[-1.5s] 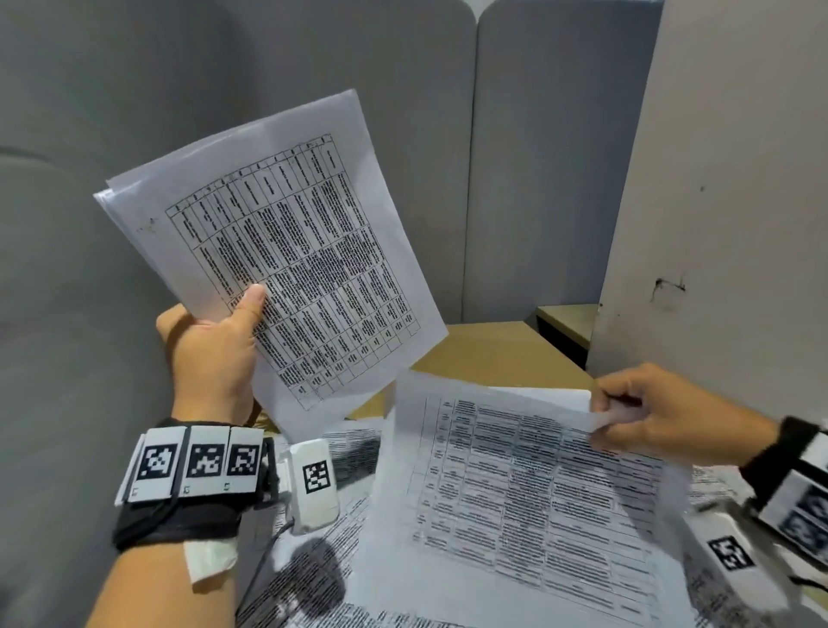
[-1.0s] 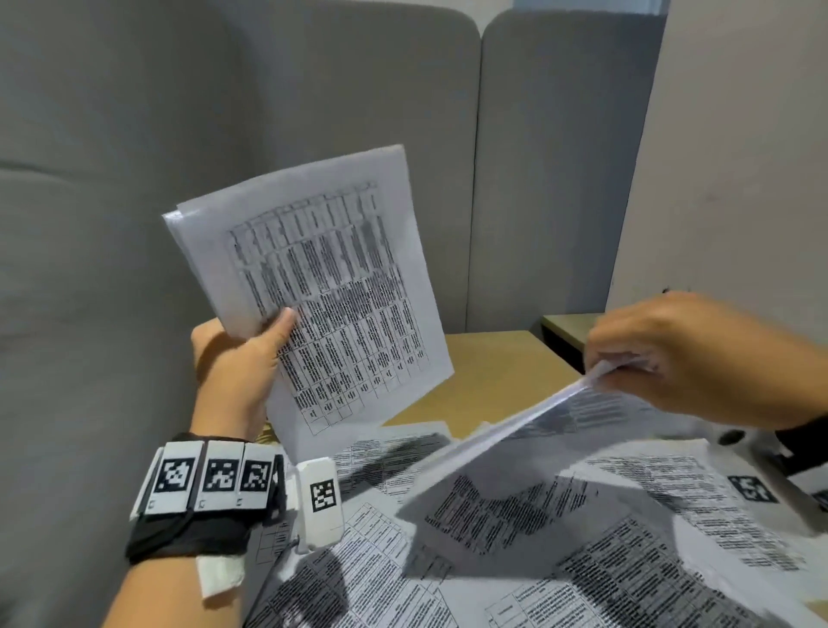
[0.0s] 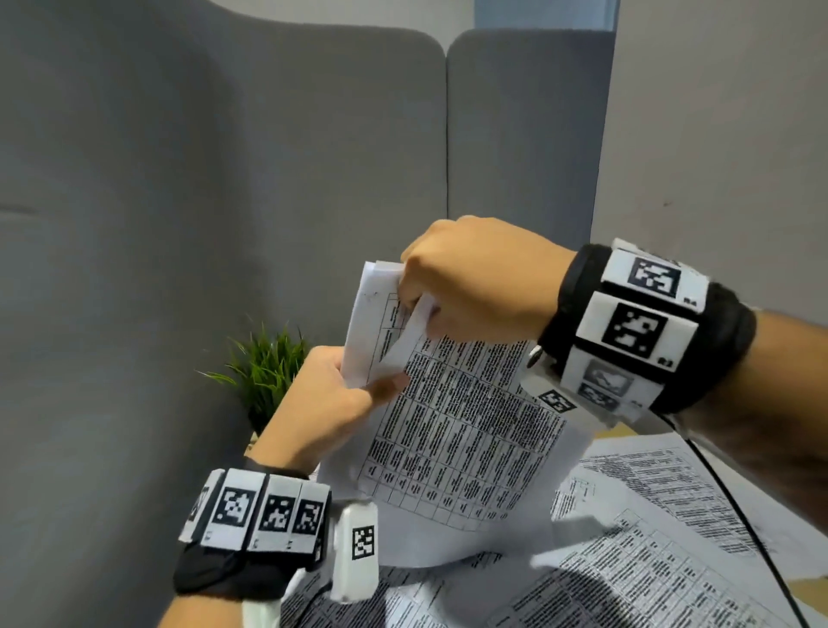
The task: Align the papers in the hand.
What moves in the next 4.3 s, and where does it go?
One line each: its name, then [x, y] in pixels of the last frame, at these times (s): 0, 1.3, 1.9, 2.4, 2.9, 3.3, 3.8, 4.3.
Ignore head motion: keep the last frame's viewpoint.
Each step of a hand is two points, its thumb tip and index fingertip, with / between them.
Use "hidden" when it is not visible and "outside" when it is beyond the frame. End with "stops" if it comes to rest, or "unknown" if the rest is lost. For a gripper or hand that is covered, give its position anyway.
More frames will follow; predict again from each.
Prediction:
stack of printed papers: [395, 363] [419, 384] [424, 367] [427, 380] [292, 275] [267, 266] [289, 271] [279, 271]
printed sheet with table: [621, 576] [621, 576] [621, 576] [621, 576] [621, 576] [621, 576] outside outside
left hand: [414, 370]/[408, 362] [364, 374]/[360, 358] [368, 346]/[372, 320] [397, 398]/[396, 363] [273, 322]/[257, 322] [246, 313]/[195, 326] [252, 319]/[213, 314] [241, 327]/[219, 315]
right hand: [440, 307]/[413, 313] [483, 359]/[470, 347] [477, 335]/[472, 298] [484, 381]/[475, 353] outside/[515, 547] outside/[497, 543] [420, 566]/[418, 570] outside/[267, 579]

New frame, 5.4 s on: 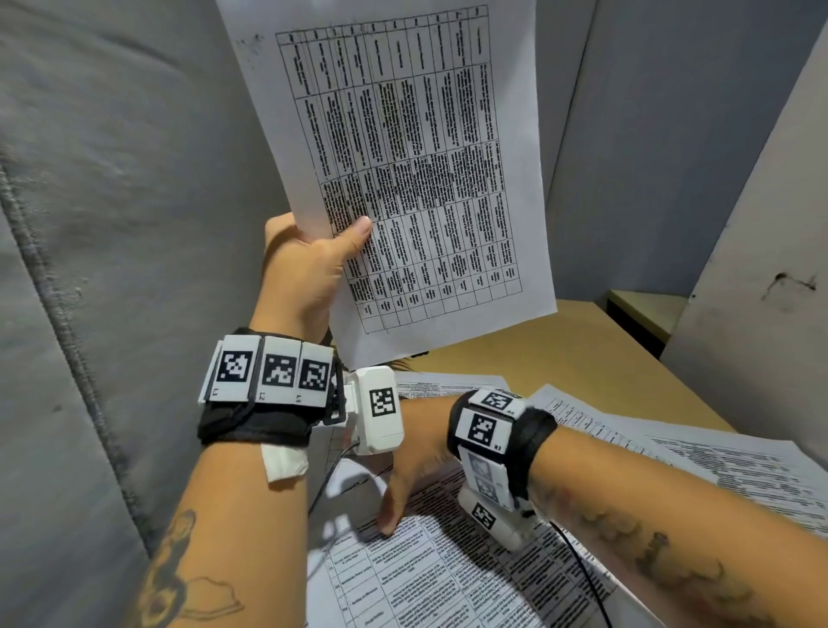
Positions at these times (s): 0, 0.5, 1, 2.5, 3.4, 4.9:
stack of printed papers: [408, 175] [411, 182] [403, 183] [362, 241] [368, 224] [519, 305]
printed sheet with table: [453, 563] [453, 567] [462, 550] [442, 550] [527, 447] hidden
left hand: [368, 222]/[327, 213] [372, 227]/[339, 216] [372, 232]/[347, 220] [323, 266]/[273, 254] [332, 254]/[294, 279] [463, 308]/[463, 293]
right hand: [377, 526]/[348, 470] [387, 515]/[359, 450] [405, 510]/[371, 436] [418, 484]/[408, 430] [567, 368]/[588, 350] [588, 351]/[610, 323]

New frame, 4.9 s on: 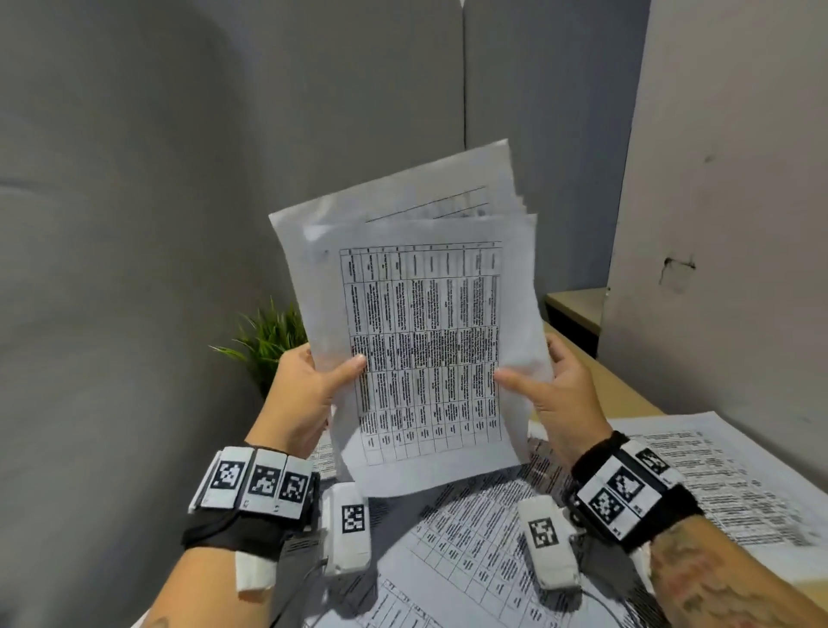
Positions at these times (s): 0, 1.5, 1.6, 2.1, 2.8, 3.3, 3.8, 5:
stack of printed papers: [420, 343] [433, 334] [424, 315] [367, 307] [332, 296] [315, 301] [315, 299] [332, 310]
printed sheet with table: [485, 537] [485, 537] [485, 537] [485, 537] [578, 582] [580, 589] [604, 595] [626, 546]
left hand: [364, 359]/[363, 343] [399, 376]/[387, 330] [391, 356]/[379, 326] [333, 348]/[329, 321] [297, 330]/[291, 356] [291, 333]/[255, 372] [286, 333]/[259, 371] [304, 336]/[278, 332]
right hand: [494, 374]/[511, 342] [498, 324]/[498, 293] [498, 291]/[488, 276] [585, 469]/[604, 432] [619, 444]/[614, 434] [548, 503]/[523, 462] [623, 505]/[611, 485] [616, 447]/[630, 425]

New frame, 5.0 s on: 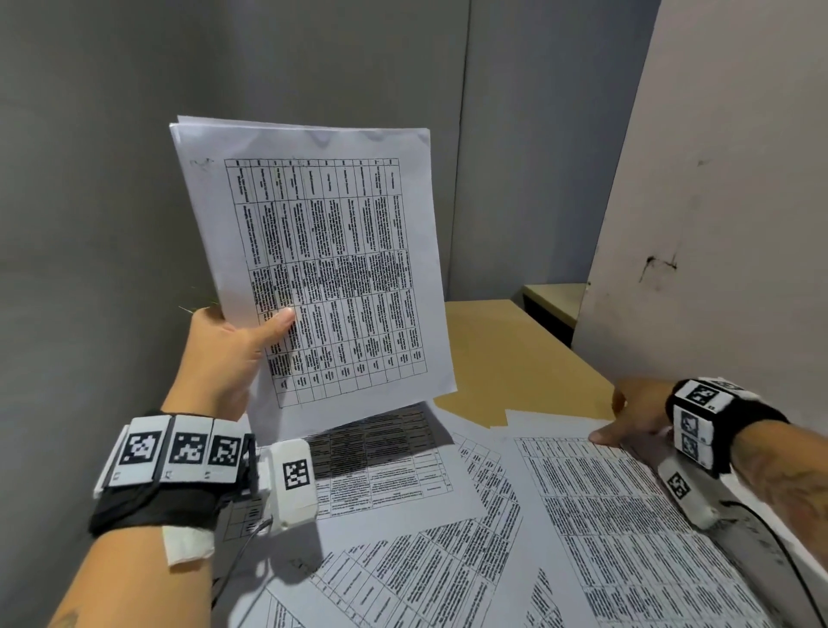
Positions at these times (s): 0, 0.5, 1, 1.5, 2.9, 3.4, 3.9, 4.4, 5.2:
stack of printed papers: [326, 278] [326, 279] [332, 286] [337, 292] [331, 298] [323, 287] [305, 278] [301, 274] [312, 285]
printed sheet with table: [621, 524] [610, 528] [596, 451] [600, 377] [544, 436] [579, 354] [511, 478] hidden [446, 567]
left hand: [297, 302]/[265, 297] [293, 313]/[283, 301] [300, 314]/[283, 306] [302, 317]/[298, 299] [298, 323]/[294, 314] [293, 317]/[291, 322] [280, 307]/[260, 341] [274, 308]/[236, 344] [280, 315]/[244, 335]
right hand: [592, 433]/[605, 414] [609, 467]/[621, 431] [578, 367]/[605, 350] [549, 315]/[565, 292] [602, 404]/[604, 396] [605, 338]/[639, 328] [583, 545]/[614, 523] [587, 423]/[578, 434] [405, 498]/[380, 446]

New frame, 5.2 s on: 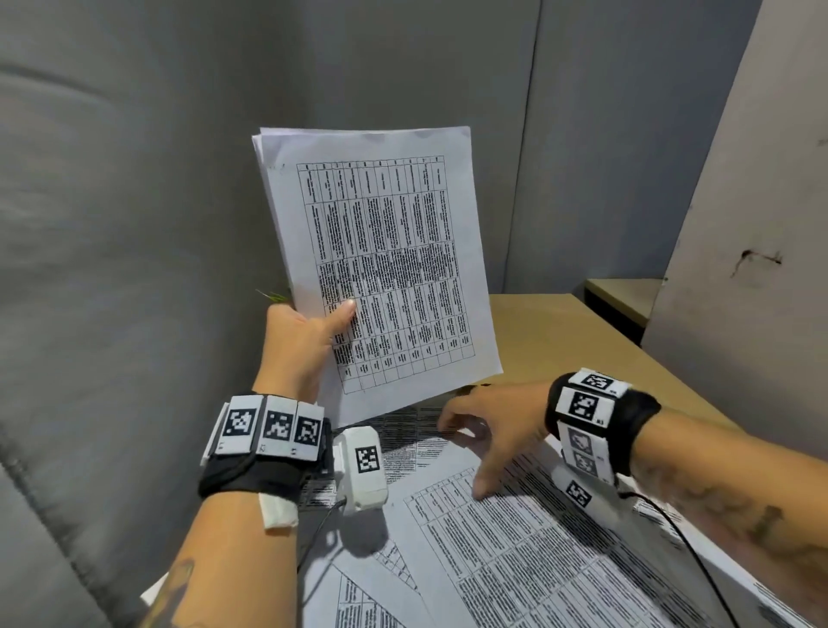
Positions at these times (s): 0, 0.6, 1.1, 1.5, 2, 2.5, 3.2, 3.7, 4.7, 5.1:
stack of printed papers: [386, 272] [387, 275] [389, 280] [394, 282] [497, 345] [492, 354] [520, 373] [538, 314] [395, 233] [371, 224]
printed sheet with table: [530, 563] [535, 563] [527, 547] [523, 516] [523, 352] [512, 347] hidden hidden hidden hidden
printed sheet with table: [753, 555] [753, 555] [753, 555] [753, 555] [753, 555] [753, 555] [753, 555] [753, 555] [753, 555] [762, 570]
left hand: [354, 301]/[322, 319] [357, 305]/[341, 313] [357, 307]/[343, 305] [363, 310]/[358, 296] [447, 350]/[451, 352] [444, 327]/[450, 318] [482, 356]/[474, 324] [491, 306]/[483, 257] [371, 265]/[340, 254] [348, 264]/[343, 274]
right hand: [471, 489]/[444, 435] [488, 497]/[469, 445] [483, 500]/[462, 444] [493, 457]/[484, 421] [564, 246]/[612, 217] [568, 217]/[590, 186] [585, 348]/[573, 310] [597, 303]/[611, 259] [677, 557]/[656, 453] [684, 482]/[696, 466]

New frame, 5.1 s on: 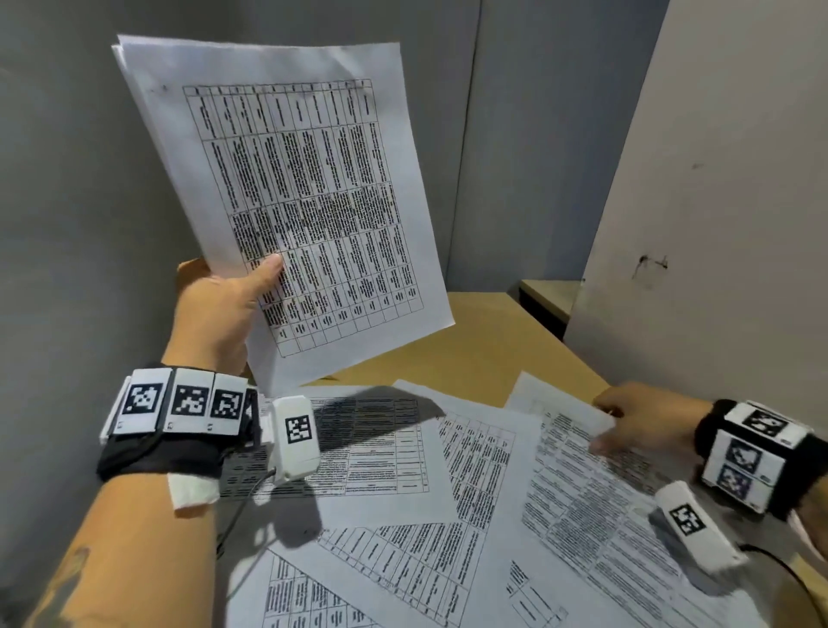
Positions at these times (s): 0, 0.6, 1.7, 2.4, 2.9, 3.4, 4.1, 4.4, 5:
stack of printed papers: [304, 216] [195, 174] [280, 185] [401, 263] [393, 317] [405, 324] [319, 257] [314, 247] [374, 271]
printed sheet with table: [621, 511] [463, 432] [382, 360] [429, 212] [418, 244] hidden hidden hidden hidden
printed sheet with table: [427, 531] [427, 531] [427, 531] [427, 531] [427, 531] [427, 531] [427, 531] [427, 531] [500, 347]
left hand: [280, 254]/[276, 264] [194, 222]/[180, 257] [242, 225]/[259, 234] [344, 272]/[344, 261] [337, 292]/[332, 264] [370, 315]/[361, 294] [286, 276]/[279, 281] [288, 265]/[266, 287] [325, 265]/[326, 286]
right hand: [583, 453]/[593, 439] [470, 373]/[483, 366] [433, 309]/[427, 282] [472, 286]/[471, 264] [452, 305]/[452, 285] [460, 323]/[459, 301] [462, 415]/[486, 394] [472, 463]/[503, 428] [503, 253]/[497, 243]

